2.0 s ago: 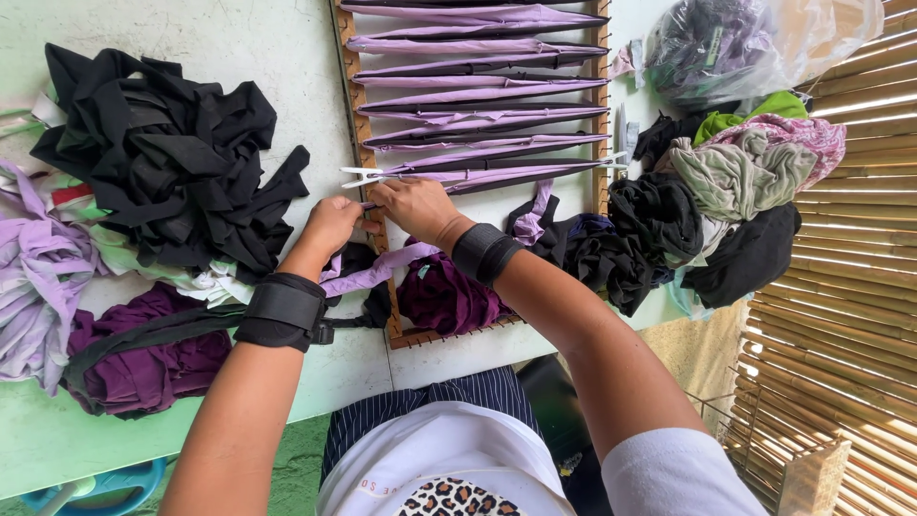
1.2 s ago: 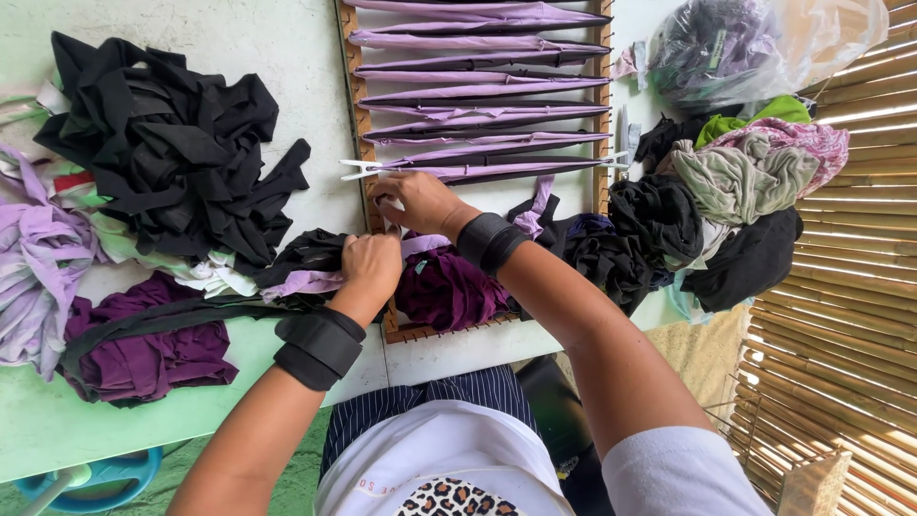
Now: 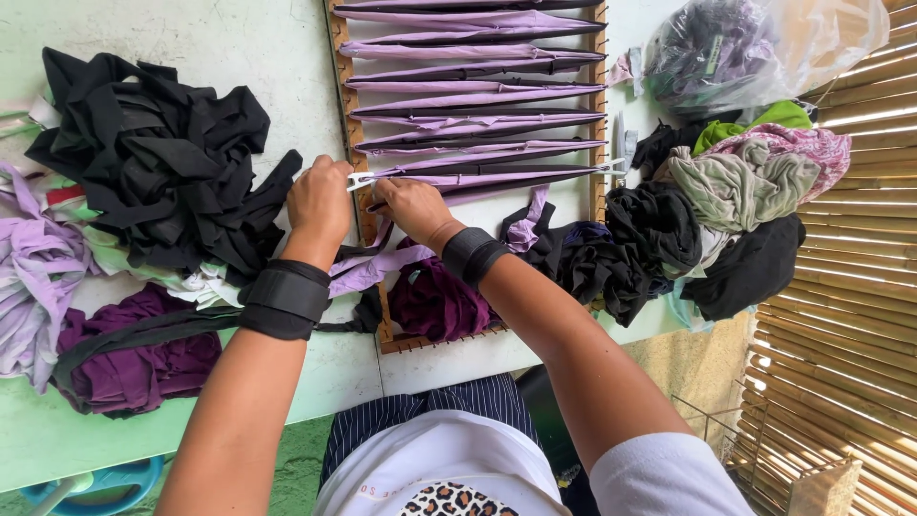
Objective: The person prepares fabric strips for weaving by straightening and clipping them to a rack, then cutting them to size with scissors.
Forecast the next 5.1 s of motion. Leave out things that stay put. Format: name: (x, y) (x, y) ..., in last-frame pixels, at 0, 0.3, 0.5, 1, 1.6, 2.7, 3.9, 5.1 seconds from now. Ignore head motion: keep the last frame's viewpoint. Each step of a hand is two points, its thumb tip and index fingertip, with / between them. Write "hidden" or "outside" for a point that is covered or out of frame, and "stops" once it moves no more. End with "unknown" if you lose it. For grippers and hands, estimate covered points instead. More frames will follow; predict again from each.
white clothespin: (358, 179) (339, 201) (352, 212) (353, 209) (368, 206) stops
lavender fabric strip: (375, 267) (368, 267) (367, 266) (371, 263) (385, 268) (619, 245) (619, 214) (555, 240)
black fabric strip: (375, 241) (371, 243) (373, 237) (377, 225) (419, 219) (472, 245) (481, 257) (452, 253)
left hand: (339, 181)/(346, 168) (331, 215)/(333, 193) (339, 223)/(344, 204) (354, 232)/(328, 216) (450, 276)/(448, 234) (626, 310)/(614, 295) (610, 278)/(603, 278) (374, 245)/(381, 238)
right hand: (379, 211)/(382, 195) (376, 210)/(384, 195) (375, 208)/(385, 193) (388, 210)/(390, 189) (435, 271)/(425, 218) (594, 207)/(584, 204) (707, 210)/(698, 207) (562, 243)/(561, 234)

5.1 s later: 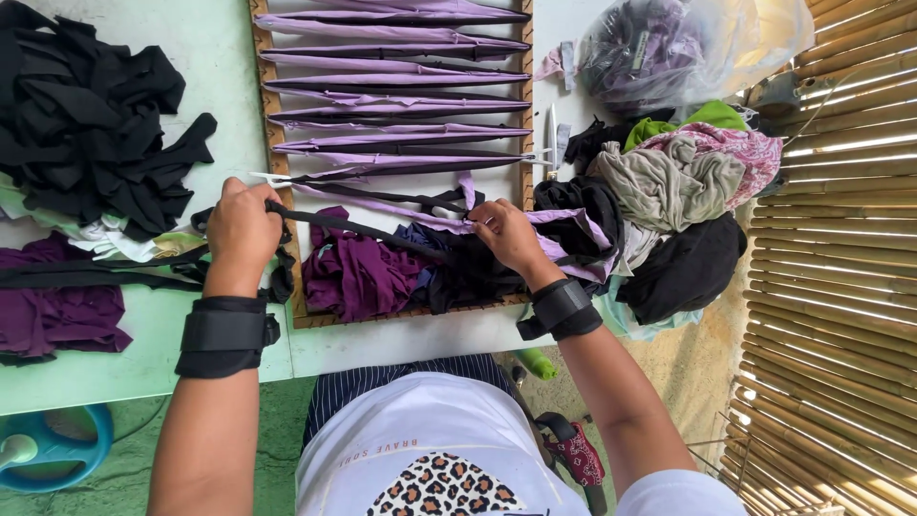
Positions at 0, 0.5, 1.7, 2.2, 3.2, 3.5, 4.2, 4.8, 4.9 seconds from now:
lavender fabric strip: (466, 225) (449, 223) (510, 212) (509, 215) (507, 216) (508, 220) (508, 224) (503, 229) (502, 230)
black fabric strip: (351, 228) (369, 234) (520, 191) (526, 191) (512, 175) (521, 176) (425, 169) (421, 175) (422, 176)
left hand: (269, 213)/(278, 207) (322, 273)/(308, 245) (469, 200)/(468, 189) (472, 203)/(470, 194) (494, 183)/(495, 158) (507, 170)/(512, 172) (519, 185)/(512, 174) (510, 185)/(507, 173) (507, 191)/(507, 175)
right hand: (472, 228)/(472, 220) (462, 218)/(462, 208) (573, 203)/(577, 205) (597, 200)/(613, 159) (529, 186)/(538, 185) (529, 188)/(538, 191) stops

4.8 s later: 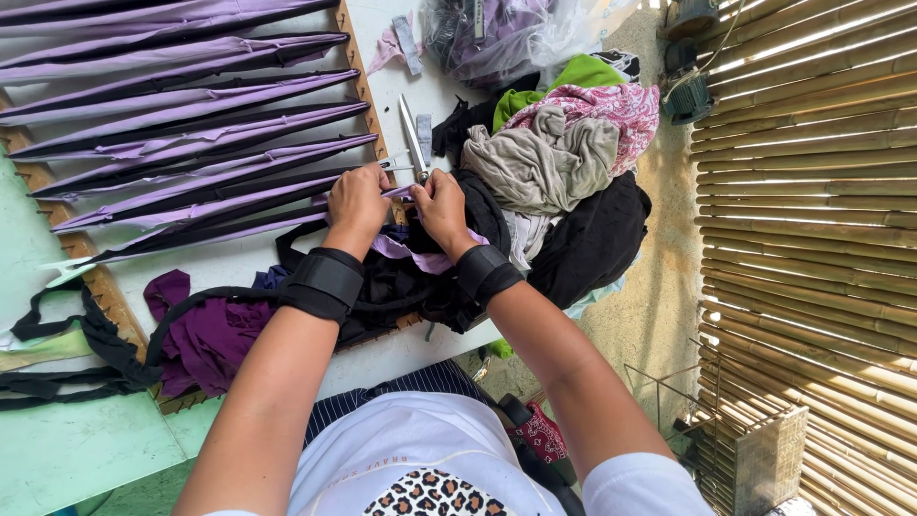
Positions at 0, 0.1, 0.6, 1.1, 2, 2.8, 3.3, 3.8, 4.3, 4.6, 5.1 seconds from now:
white clothespin: (396, 163) (396, 163) (396, 163) (396, 163) (396, 163) (410, 190) (413, 182) stops
lavender fabric strip: (398, 247) (397, 247) (399, 248) (396, 241) (415, 246) (416, 235) (408, 234) (400, 210) (409, 248) (326, 257) (161, 246)
black fabric strip: (287, 215) (289, 215) (292, 213) (296, 208) (294, 211) (295, 211) (289, 213) (397, 227) (414, 285) (345, 303) (278, 278)
left hand: (390, 199)/(383, 187) (389, 205)/(384, 188) (393, 197)/(387, 194) (391, 192)/(389, 187) (383, 189)/(384, 190) (384, 180)/(390, 181) (378, 201)/(367, 166) (380, 218)/(389, 215) (395, 324)/(406, 301) (345, 341)/(353, 278) (138, 255)/(124, 255)
right hand: (413, 186)/(431, 195) (413, 187)/(431, 195) (417, 192)/(430, 192) (397, 213)/(397, 203) (408, 205)/(405, 197) (432, 180)/(431, 179) (427, 199)/(428, 196) (403, 241)/(421, 222) (404, 254)/(418, 198) (325, 285)/(328, 225) (242, 306)/(240, 279)

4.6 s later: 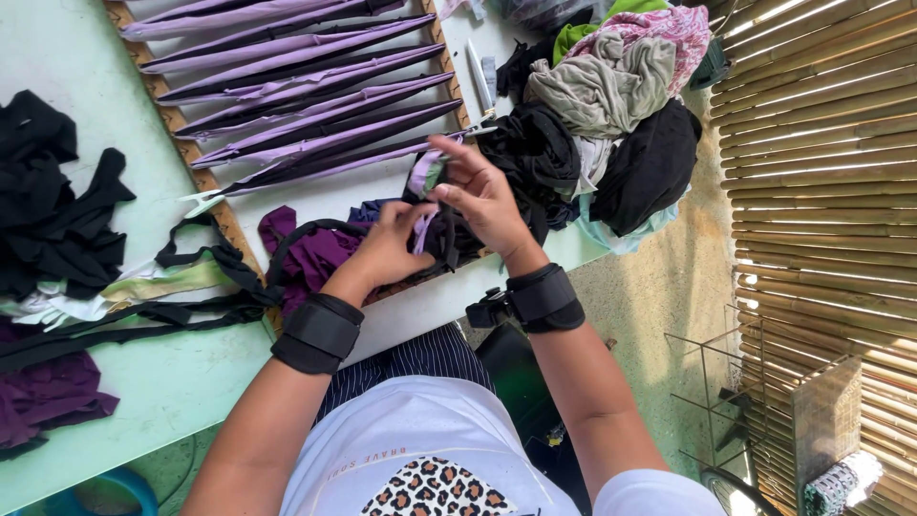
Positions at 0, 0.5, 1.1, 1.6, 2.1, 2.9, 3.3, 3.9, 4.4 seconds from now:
lavender fabric strip: (424, 179) (288, 164) (257, 240) (320, 224) (298, 191) (288, 215) (293, 216) (281, 208) (281, 203)
black fabric strip: (441, 222) (386, 195) (302, 240) (351, 230) (332, 226) (302, 238) (308, 239) (255, 268) (291, 251)
dark purple fabric bundle: (312, 258) (312, 258) (312, 258) (312, 258) (312, 258) (312, 258) (312, 258) (312, 258) (347, 247)
left hand: (433, 268)/(437, 211) (268, 173)/(256, 174) (169, 294)/(177, 315) (308, 243)/(299, 232) (279, 208)/(277, 197) (247, 219)/(261, 213) (260, 234)/(270, 220) (255, 229)/(245, 229) (244, 220)/(237, 234)
right hand: (439, 189)/(436, 138) (357, 220)/(351, 199) (297, 203)/(277, 209) (274, 270)/(281, 267) (274, 291)/(272, 274) (254, 315)/(248, 298) (266, 317)/(262, 302) (262, 320)/(236, 276) (341, 261)/(344, 203)

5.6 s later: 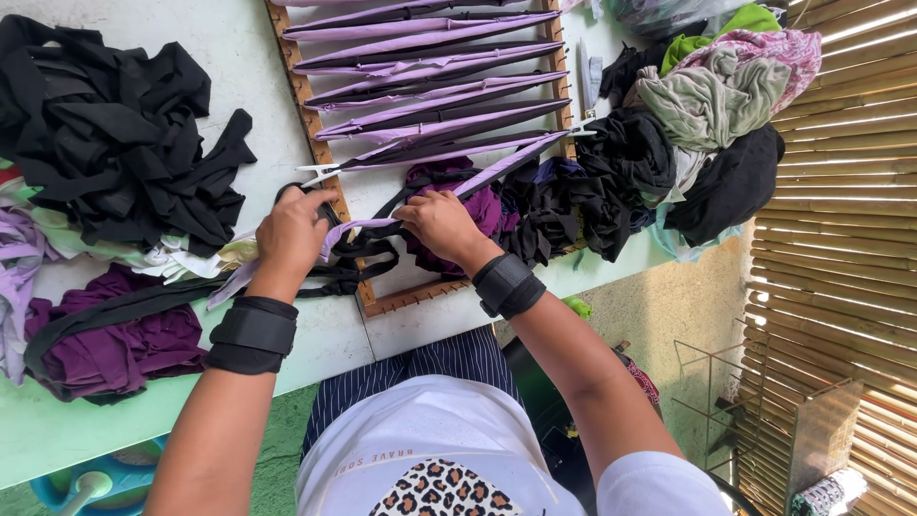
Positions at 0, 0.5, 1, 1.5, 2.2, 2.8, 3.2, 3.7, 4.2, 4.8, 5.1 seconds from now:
lavender fabric strip: (372, 224) (375, 234) (375, 231) (386, 209) (384, 189) (376, 184) (369, 196) (362, 193) (408, 175) (397, 175) (399, 174)
black fabric strip: (375, 218) (372, 224) (372, 221) (383, 219) (377, 217) (373, 212) (377, 212) (378, 206) (348, 255) (370, 257) (380, 259)
left hand: (325, 223)/(334, 200) (338, 270)/(334, 270) (353, 231)/(333, 216) (377, 218)/(382, 209) (351, 197)/(344, 200) (338, 197)/(332, 200) (338, 214)/(330, 212) (330, 213)/(319, 212) (321, 206)/(323, 212) (351, 237)/(346, 250) (367, 240)/(362, 251)
right hand: (405, 226)/(399, 218) (405, 219)/(395, 208) (404, 219)/(393, 206) (403, 211)/(394, 197) (381, 199)/(373, 210) (333, 240)/(340, 255) (325, 254)/(329, 254) (326, 249)/(328, 236) (342, 207)/(335, 199) (338, 202)/(340, 198) (343, 212)/(335, 196)

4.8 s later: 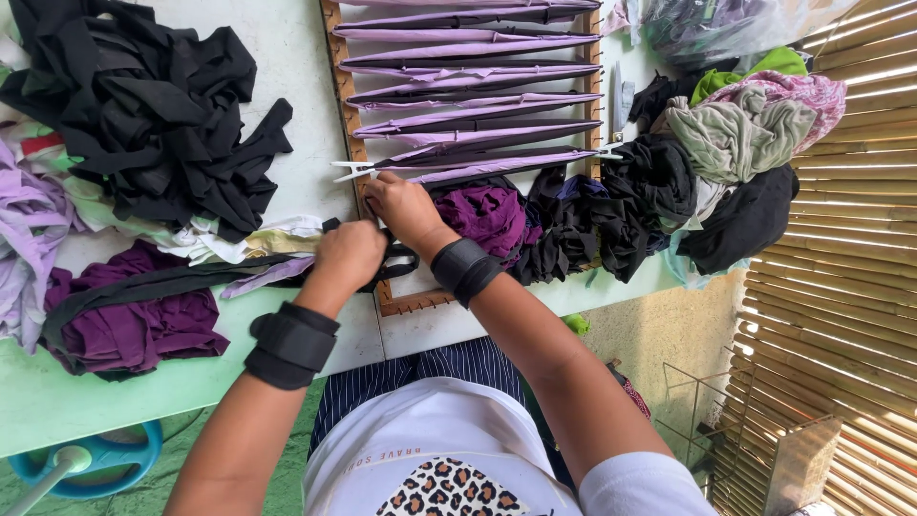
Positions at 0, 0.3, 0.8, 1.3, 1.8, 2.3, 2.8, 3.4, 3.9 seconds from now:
white clothespin: (354, 169) (354, 169) (354, 169) (354, 169) (352, 188) (368, 211) (380, 228) stops
lavender fabric strip: (430, 176) (431, 176) (435, 175) (387, 236) (367, 230) (374, 230) (381, 229) (497, 233) (490, 232)
black fabric strip: (394, 255) (403, 257) (405, 261) (397, 261) (391, 258) (389, 263) (400, 206) (472, 220) (441, 229)
left hand: (377, 233)/(370, 245) (391, 237)/(383, 247) (392, 235)/(386, 248) (378, 213)/(373, 217) (340, 207)/(341, 185) (348, 220)/(353, 198) (352, 248)/(347, 239) (515, 315)/(521, 289) (433, 270)/(436, 249)
right hand: (369, 197)/(371, 193) (374, 208)/(367, 191) (371, 217)/(372, 192) (378, 201)/(376, 192) (382, 201)/(382, 194) (384, 199)/(386, 187) (417, 222)/(419, 205) (520, 241)/(512, 236) (539, 223)/(538, 210)

